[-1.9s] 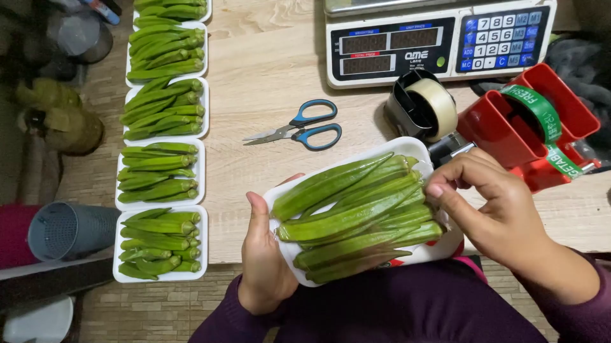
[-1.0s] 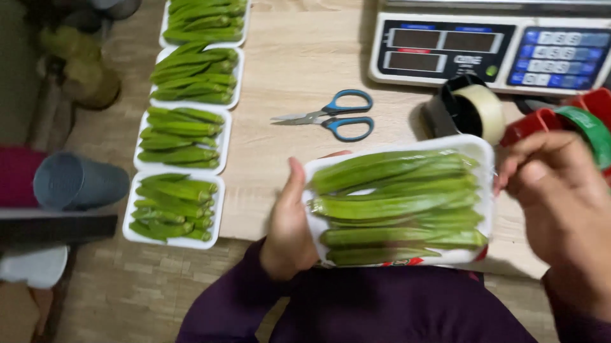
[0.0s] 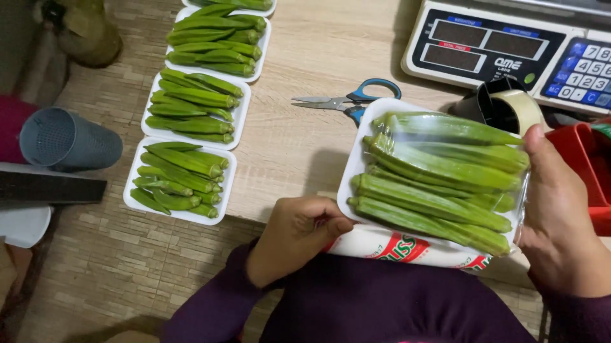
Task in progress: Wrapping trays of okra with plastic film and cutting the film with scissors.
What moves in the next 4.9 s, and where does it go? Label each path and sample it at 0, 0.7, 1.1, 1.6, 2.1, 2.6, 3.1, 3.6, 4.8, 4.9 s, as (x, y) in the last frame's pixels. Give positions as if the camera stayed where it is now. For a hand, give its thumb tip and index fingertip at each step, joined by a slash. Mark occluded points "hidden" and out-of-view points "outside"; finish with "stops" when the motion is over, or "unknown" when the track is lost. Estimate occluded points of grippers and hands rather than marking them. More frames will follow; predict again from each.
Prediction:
white foam tray of okra: (434, 178) (409, 188) (399, 210) (396, 213) (382, 238) (388, 243) (383, 241) (378, 246) (380, 260) (380, 259)
Bliss plastic film roll: (411, 249) (400, 254) (378, 141) (380, 164) stops
blue-handled scissors: (347, 103) (347, 103) (347, 103) (347, 103) (347, 103) (347, 103) (347, 103) (358, 86) (473, 212) (464, 210)
left hand: (351, 224)/(345, 231) (348, 249)/(335, 180) (308, 158)/(310, 142) (282, 192)/(338, 215) (327, 177)/(357, 198) (339, 191)/(363, 196) (334, 191)/(353, 191) (338, 194)/(358, 193) (334, 196)/(355, 198) (333, 196)/(354, 197)
right hand: (530, 127)/(479, 116) (470, 130)/(435, 145) (455, 136)/(418, 149) (444, 150)/(417, 156) (434, 183)/(409, 197) (436, 191)/(412, 204) (468, 161)/(476, 188) (384, 94)/(380, 83) (500, 217)/(465, 204) (490, 216)/(471, 195)

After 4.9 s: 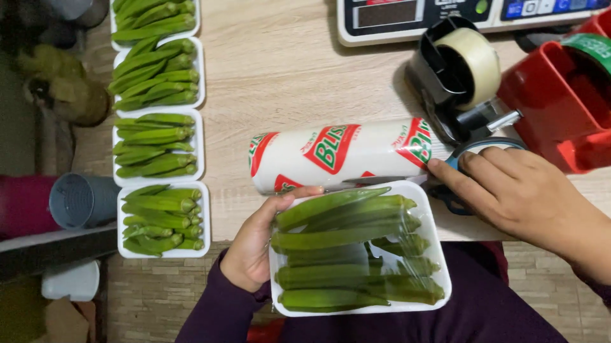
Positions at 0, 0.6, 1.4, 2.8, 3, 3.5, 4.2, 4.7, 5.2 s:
white foam tray of okra: (358, 249) (360, 254) (366, 256) (334, 261) (332, 259) (337, 262) (340, 256) (291, 245) (330, 255)
blue-handled scissors: (430, 177) (410, 174) (393, 170) (318, 170) (387, 140) (367, 188) (312, 69) (293, 67) (295, 75)
left hand: (294, 198)/(318, 192) (293, 201)/(319, 194) (298, 204)/(324, 190) (286, 222)/(329, 185) (290, 223)/(312, 210) (280, 228)/(328, 220) (282, 219)/(330, 209) (224, 234)/(282, 222) (250, 240)/(301, 231)
right hand: (463, 175)/(434, 158) (449, 162)/(403, 159) (427, 171)/(390, 149) (342, 177)/(307, 144) (417, 154)/(387, 107) (393, 206)/(362, 163) (336, 95)/(307, 53) (304, 83)/(297, 57) (373, 206)/(380, 220)

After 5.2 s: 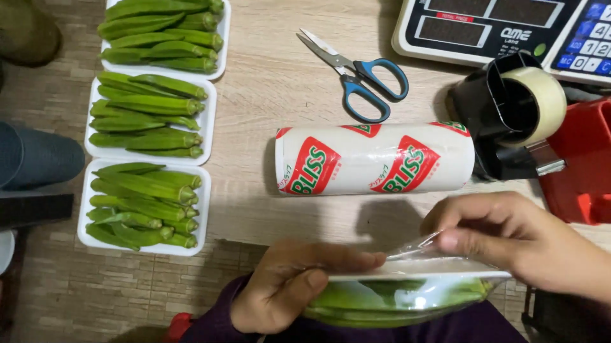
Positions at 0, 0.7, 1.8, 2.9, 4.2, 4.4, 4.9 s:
white foam tray of okra: (401, 295) (411, 276) (398, 259) (408, 275) (404, 265) (408, 264) (411, 266)
left hand: (325, 273)/(372, 263) (324, 222)/(373, 227) (353, 226)/(367, 213) (397, 237)/(408, 230) (387, 194)/(384, 198) (387, 193)/(384, 201) (389, 186)/(380, 191)
right hand: (440, 241)/(441, 256) (531, 243)/(476, 218) (448, 198)/(421, 189) (433, 212)/(438, 226) (465, 220)/(461, 218) (470, 184)/(469, 201) (462, 175)/(458, 192)

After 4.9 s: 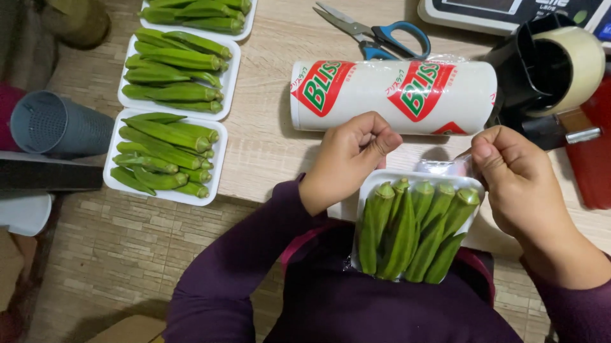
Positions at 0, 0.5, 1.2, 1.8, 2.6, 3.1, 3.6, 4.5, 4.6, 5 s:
left hand: (399, 137)/(390, 146) (389, 167)/(387, 167) (374, 171)/(372, 183) (377, 167)/(369, 175) (379, 189)/(375, 185) (380, 186)/(372, 174) (380, 184)/(376, 177) (384, 174)/(378, 176) (384, 171)/(377, 171) (381, 167)/(373, 165)
right hand: (478, 139)/(472, 158) (443, 179)/(452, 194) (462, 159)/(414, 175) (456, 161)/(414, 173) (399, 169)/(382, 186) (388, 163)/(397, 175) (409, 157)/(385, 157) (406, 144)/(401, 142) (404, 148)/(398, 143) (419, 160)/(405, 144)

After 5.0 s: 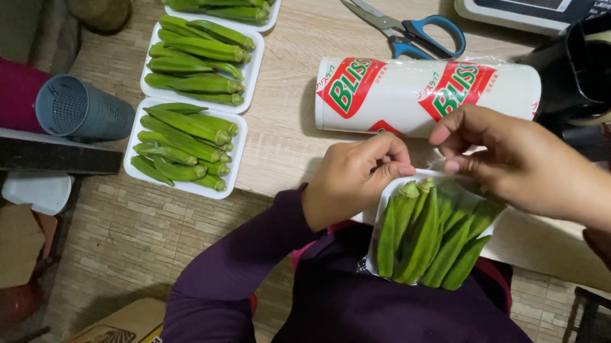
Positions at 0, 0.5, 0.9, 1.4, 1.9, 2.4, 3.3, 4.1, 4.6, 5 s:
white foam tray of okra: (432, 230) (439, 238) (437, 236) (441, 236) (419, 210) (449, 165) (438, 244) (435, 236) stops
left hand: (411, 168)/(402, 166) (415, 169)/(406, 172) (409, 172)/(415, 171) (406, 186)/(429, 185) (355, 166)/(377, 150) (351, 197)/(348, 164) (437, 202)/(443, 194) (447, 179)/(444, 179) (442, 171)/(437, 180) (443, 168)/(442, 178)
right hand: (450, 163)/(436, 145) (437, 171)/(430, 174) (429, 184)/(425, 184) (441, 189)/(435, 183) (471, 169)/(431, 171) (548, 195)/(495, 164) (457, 180)/(428, 191) (455, 167)/(427, 185) (478, 197)/(446, 179) (486, 208)/(477, 199)

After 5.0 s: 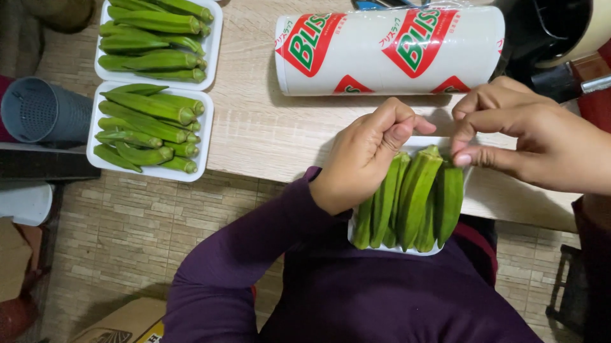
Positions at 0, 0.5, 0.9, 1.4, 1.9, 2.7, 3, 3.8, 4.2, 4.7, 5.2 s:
white foam tray of okra: (408, 195) (414, 198) (412, 196) (406, 202) (409, 202) (410, 202) (406, 202) (408, 213) (407, 208) (414, 206) (416, 202)
left hand: (410, 123)/(412, 136) (419, 128)/(415, 136) (411, 120)/(402, 129) (407, 135)/(400, 135) (404, 116)/(397, 127) (408, 121)/(403, 131) (408, 119)/(407, 126) (416, 151)/(421, 143) (430, 149)/(416, 146) (441, 146)/(428, 147) (435, 141)/(422, 144)
right hand: (461, 165)/(452, 157) (486, 125)/(491, 134) (452, 109)/(453, 119) (447, 126)/(448, 134) (450, 126)/(453, 133) (447, 128)/(416, 137) (415, 136)/(415, 151) (418, 151)/(432, 164) (427, 138)/(429, 142) (447, 150)/(437, 158) (463, 137)/(464, 149)

